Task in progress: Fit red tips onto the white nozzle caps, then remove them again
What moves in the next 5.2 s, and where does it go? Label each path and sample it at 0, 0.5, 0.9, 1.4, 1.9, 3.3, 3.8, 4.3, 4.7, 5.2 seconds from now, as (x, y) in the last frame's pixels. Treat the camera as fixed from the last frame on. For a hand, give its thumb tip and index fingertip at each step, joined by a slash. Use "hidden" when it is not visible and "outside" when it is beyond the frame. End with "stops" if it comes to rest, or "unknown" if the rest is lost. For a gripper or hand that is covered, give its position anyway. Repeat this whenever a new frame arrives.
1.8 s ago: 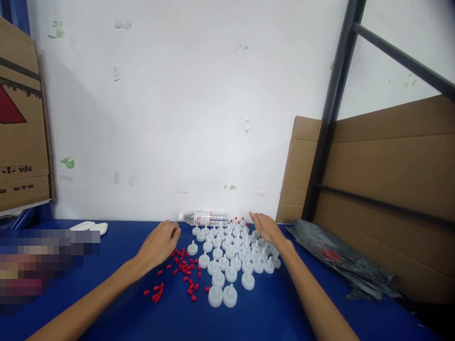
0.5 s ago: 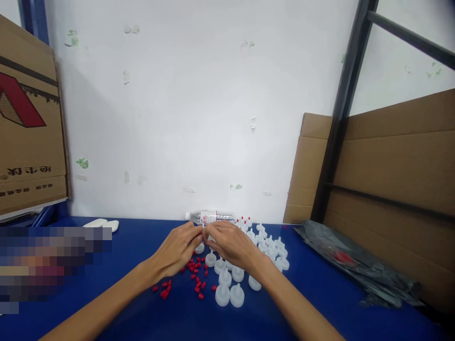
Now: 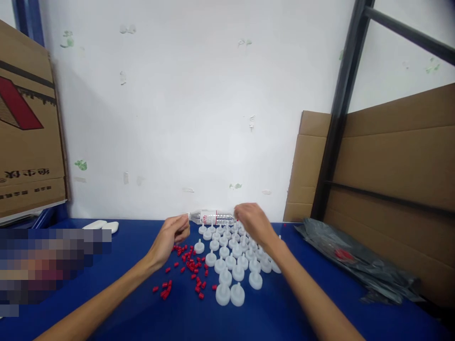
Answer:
white nozzle cap: (244, 227) (244, 227) (244, 224) (211, 237) (202, 229) hidden hidden hidden hidden hidden
small red tip: (244, 221) (244, 221) (229, 223) (205, 225) hidden hidden hidden hidden hidden hidden
white nozzle cap: (237, 226) (237, 226) (237, 226) (237, 226) (237, 226) (237, 226) (237, 226) (237, 226) (239, 219) (212, 234)
small red tip: (237, 220) (237, 220) (237, 220) (237, 220) (237, 220) (237, 220) (237, 220) (227, 223) (217, 225) (204, 229)
left hand: (189, 213)/(179, 231) (193, 231)/(192, 238) (195, 241)/(196, 241) (202, 236)/(201, 237) (199, 225)/(196, 239) (193, 237)/(187, 247) (192, 239)/(187, 249) (194, 238)/(189, 249) (193, 234)/(190, 245) (203, 234)/(201, 239)
right hand: (240, 214)/(234, 220) (249, 219)/(254, 230) (243, 218)/(249, 234) (207, 241)/(205, 239) (204, 238)/(202, 239) (240, 220)/(244, 231) (240, 218)/(246, 231) (237, 221)/(238, 231) (241, 212)/(238, 221) (209, 240)/(207, 236)

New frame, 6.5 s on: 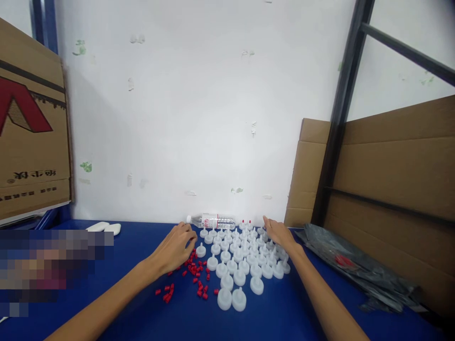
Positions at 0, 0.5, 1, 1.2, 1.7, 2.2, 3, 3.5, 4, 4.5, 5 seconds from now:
white nozzle cap: (242, 226) (242, 224) (216, 222) (203, 230) (204, 229) hidden hidden hidden hidden hidden hidden
small red tip: (243, 222) (226, 222) (205, 222) (199, 225) hidden hidden hidden hidden hidden hidden hidden
white nozzle cap: (250, 226) (250, 226) (250, 226) (250, 226) (250, 226) (250, 226) (234, 225) (203, 232) (199, 235) hidden hidden
small red tip: (250, 222) (250, 222) (250, 222) (250, 222) (250, 222) (250, 222) (219, 225) (200, 228) hidden hidden hidden
left hand: (197, 237)/(198, 243) (197, 247)/(201, 248) (200, 231)/(202, 223) (199, 232)/(200, 238) (199, 229)/(197, 243) (188, 229)/(185, 240) (189, 245)/(199, 246) (202, 235)/(203, 236) (200, 233)/(200, 240) (193, 224)/(187, 238) (191, 232)/(192, 239)
right hand: (265, 218)/(267, 228) (245, 216)/(249, 228) (216, 225)/(213, 219) (201, 237)/(200, 238) (203, 232)/(201, 233) (248, 213)/(249, 221) (240, 217)/(243, 230) (207, 237)/(206, 235) (202, 239)/(202, 240) (243, 212)/(240, 215) (240, 219)/(240, 227)

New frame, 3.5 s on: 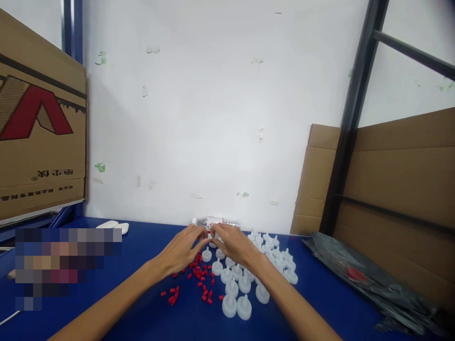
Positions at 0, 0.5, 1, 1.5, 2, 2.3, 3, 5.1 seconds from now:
left hand: (207, 239)/(208, 240) (206, 236)/(205, 244) (200, 227)/(194, 241) (197, 235)/(197, 242) (198, 243)/(195, 250) (192, 233)/(191, 241) (188, 226)/(191, 237) unknown
right hand: (213, 241)/(212, 239) (207, 243)/(208, 244) (249, 217)/(246, 220) (245, 224)/(245, 232) (265, 218)/(261, 225) (274, 213)/(264, 225) (277, 215)/(260, 226) (296, 220)/(278, 233)

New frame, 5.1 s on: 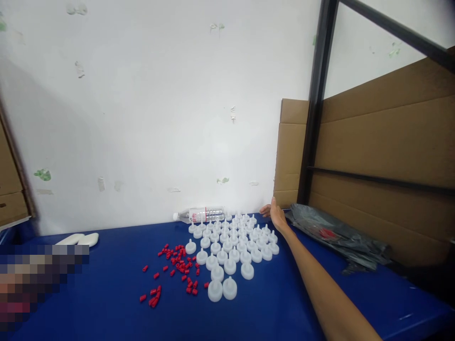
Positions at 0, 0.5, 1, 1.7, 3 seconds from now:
right hand: (273, 197)/(260, 212) (272, 197)/(260, 212) (270, 199)/(261, 214) (263, 205)/(264, 220) (263, 206)/(264, 221)

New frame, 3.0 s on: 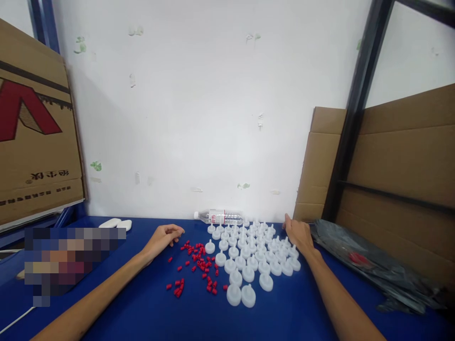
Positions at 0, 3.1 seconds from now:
right hand: (285, 216)/(285, 231) (284, 213)/(280, 223)

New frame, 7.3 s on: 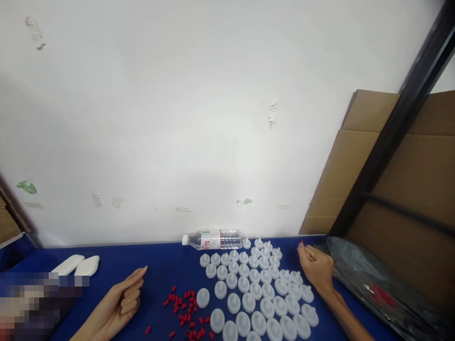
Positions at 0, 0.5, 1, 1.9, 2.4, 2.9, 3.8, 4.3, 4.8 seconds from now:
left hand: (143, 269)/(128, 283) (144, 269)/(131, 279) (144, 268)/(130, 281) (148, 267)/(133, 287) (160, 274)/(143, 295) (168, 279)/(148, 299) (167, 284)/(151, 304) stops

